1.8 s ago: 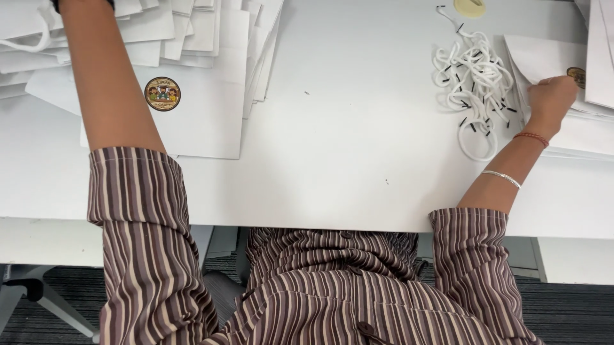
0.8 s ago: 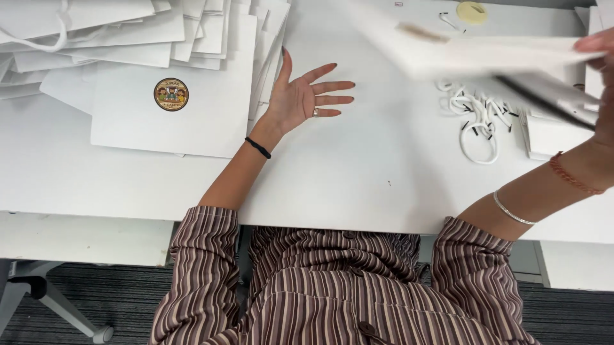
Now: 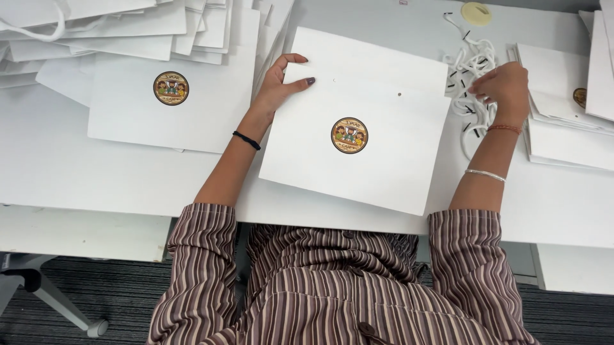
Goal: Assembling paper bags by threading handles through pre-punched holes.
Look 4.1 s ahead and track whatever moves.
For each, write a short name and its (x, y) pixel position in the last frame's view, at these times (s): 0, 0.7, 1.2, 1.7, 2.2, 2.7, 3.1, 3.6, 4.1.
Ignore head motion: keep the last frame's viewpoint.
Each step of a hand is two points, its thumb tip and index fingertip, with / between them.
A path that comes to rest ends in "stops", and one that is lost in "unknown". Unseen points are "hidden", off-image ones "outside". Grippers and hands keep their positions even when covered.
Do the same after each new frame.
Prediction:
white paper bag with round logo: (355, 123) (366, 146) (368, 151) (370, 150) (368, 149) (369, 150) (369, 151) (373, 152) (375, 153)
white cord handle with black tips: (477, 88) (514, 51) (361, 149) (368, 154) (366, 155) (367, 159) (367, 161) (370, 167) (371, 169)
left hand: (314, 82)/(308, 63) (326, 118)/(316, 96) (346, 132)/(345, 107) (348, 131)/(346, 104) (346, 128)/(344, 106) (351, 120)/(349, 106) (350, 117)/(349, 110) (355, 117)/(352, 119) (357, 118)/(356, 118)
right hand: (472, 88)/(475, 85) (524, 34)/(530, 24) (363, 114)/(362, 107) (356, 112)/(357, 107) (353, 116)/(352, 114) (354, 115)/(356, 107) (362, 104)/(355, 101) (365, 113)/(360, 111) (368, 111)/(368, 111)

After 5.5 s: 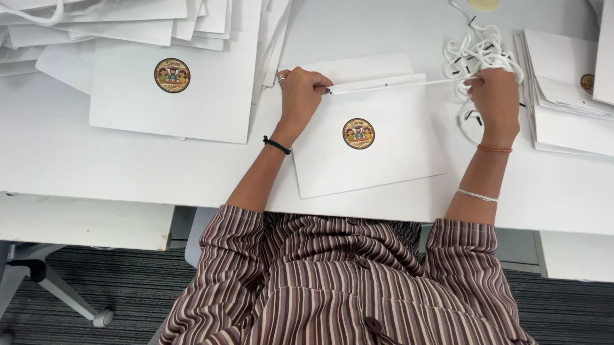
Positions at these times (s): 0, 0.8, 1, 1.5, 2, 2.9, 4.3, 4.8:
white cord handle with black tips: (403, 84) (354, 126) (349, 154) (334, 163) (366, 117) (369, 124) (366, 131) (371, 128)
left hand: (322, 83)/(330, 86) (319, 85)/(329, 86) (320, 84)/(329, 86) (326, 85)/(330, 88) (343, 100)/(338, 86) (345, 100)/(340, 97) (353, 101)/(345, 104) (353, 103)/(347, 102)
right hand: (474, 82)/(469, 86) (483, 70)/(480, 66) (416, 99)/(418, 92) (312, 153)/(316, 139) (398, 83)/(398, 79) (391, 90)/(394, 83) (397, 94)/(399, 91) (406, 74)/(408, 71)

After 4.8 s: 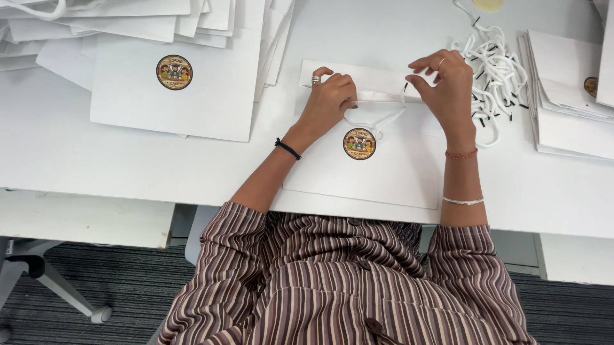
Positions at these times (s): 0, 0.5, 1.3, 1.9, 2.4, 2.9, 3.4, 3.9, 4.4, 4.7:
white cord handle with black tips: (374, 129) (377, 124) (375, 127) (379, 149) (381, 135) (383, 137) (383, 139) (379, 133) stops
left hand: (356, 104)/(351, 103) (348, 99)/(344, 98) (343, 97)/(339, 94) (385, 107)/(386, 94) (383, 107)/(383, 95) (383, 106)/(385, 96) (383, 103)/(386, 97) (385, 94)/(385, 89) (394, 93)/(398, 84) (394, 99)/(398, 90)
right hand: (409, 76)/(412, 73) (389, 107)/(399, 110) (403, 100)/(401, 93) (388, 133)/(389, 125) (397, 101)/(398, 95) (398, 102)/(401, 100) (396, 101)/(398, 100) (389, 101)/(395, 96) (395, 99)/(405, 89) (395, 100)/(405, 92)

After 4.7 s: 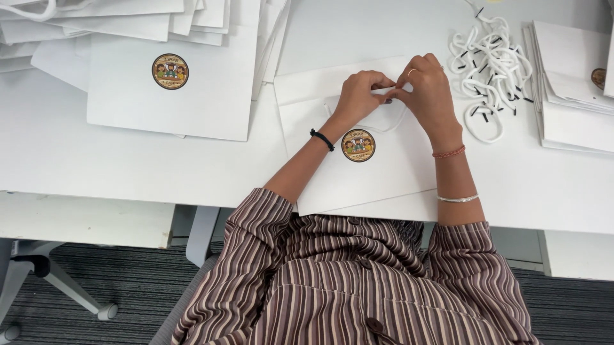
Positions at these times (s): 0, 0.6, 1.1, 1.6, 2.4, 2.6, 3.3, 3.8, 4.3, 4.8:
white paper bag with round logo: (360, 138) (358, 146) (358, 145) (357, 146) (361, 116) (380, 66) (403, 56) (422, 45) (429, 35) (426, 30)
white cord handle with black tips: (376, 128) (373, 135) (373, 136) (372, 135) (380, 111) (382, 111) (389, 111) (401, 106) (380, 117) (380, 117)
left hand: (390, 95)/(394, 85) (382, 93)/(382, 94) (378, 87)/(373, 94) (381, 91)/(378, 99) (390, 85)/(391, 80) (375, 47)/(376, 30) (340, 55)/(339, 57) (345, 46)/(342, 48) (344, 25)/(340, 31) (348, 16)/(340, 24)
right hand: (391, 95)/(401, 87) (386, 105)/(390, 90) (387, 105)/(390, 100) (388, 104)/(391, 100) (396, 91)/(406, 81) (428, 63)/(431, 64) (449, 86)/(449, 94) (453, 91)/(476, 90) (461, 128)/(475, 125) (453, 126)/(468, 126)

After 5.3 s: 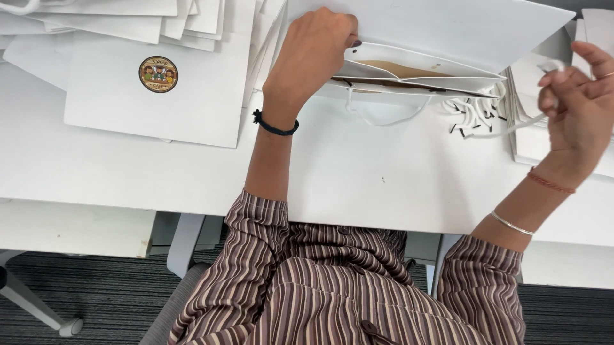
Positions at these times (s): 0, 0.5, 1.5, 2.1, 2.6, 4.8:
white paper bag with round logo: (417, 50) (420, 40) (429, 42) (427, 37) (431, 41) (424, 56)
white cord handle with black tips: (532, 121) (443, 96) (396, 98) (391, 106) (384, 108) (414, 140)
left hand: (346, 35)/(342, 42) (353, 43)/(349, 47) (348, 46)/(351, 49) (342, 50)/(353, 44) (354, 55)/(353, 56) (343, 63)/(356, 67)
right hand: (551, 78)/(568, 57) (469, 44)/(449, 33) (387, 52)/(383, 53) (374, 58)/(371, 65) (366, 64)/(376, 52) (528, 76)/(525, 66)

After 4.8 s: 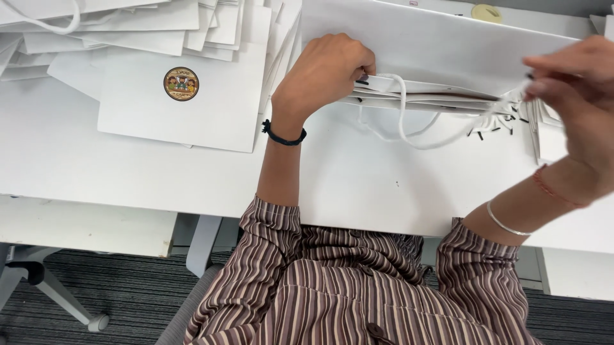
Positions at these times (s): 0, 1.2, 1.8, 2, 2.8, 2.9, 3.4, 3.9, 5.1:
white paper bag with round logo: (432, 62) (428, 54) (428, 50) (427, 50) (425, 41) (424, 40) (425, 45) stops
white cord handle with black tips: (393, 138) (393, 138) (393, 138) (393, 138) (393, 138) (393, 138) (393, 138) (393, 138) (390, 80)
white cord handle with black tips: (422, 146) (412, 129) (410, 127) (409, 127) (409, 116) (409, 114) (404, 109) (407, 106) (416, 84)
left hand: (352, 70)/(364, 74) (360, 73)/(368, 76) (350, 69)/(365, 70) (351, 70)/(365, 71) (346, 57)/(360, 55) (345, 57)/(360, 53) (344, 55)/(359, 51) (345, 56)/(362, 49) (354, 75)/(362, 42)
right hand: (539, 82)/(535, 72) (456, 77)/(458, 70) (460, 68)/(460, 64) (457, 72)/(456, 65) (456, 64)/(460, 60) (453, 65)/(451, 62) (451, 67)/(452, 68) (447, 72)/(449, 47) (391, 104)/(400, 103)

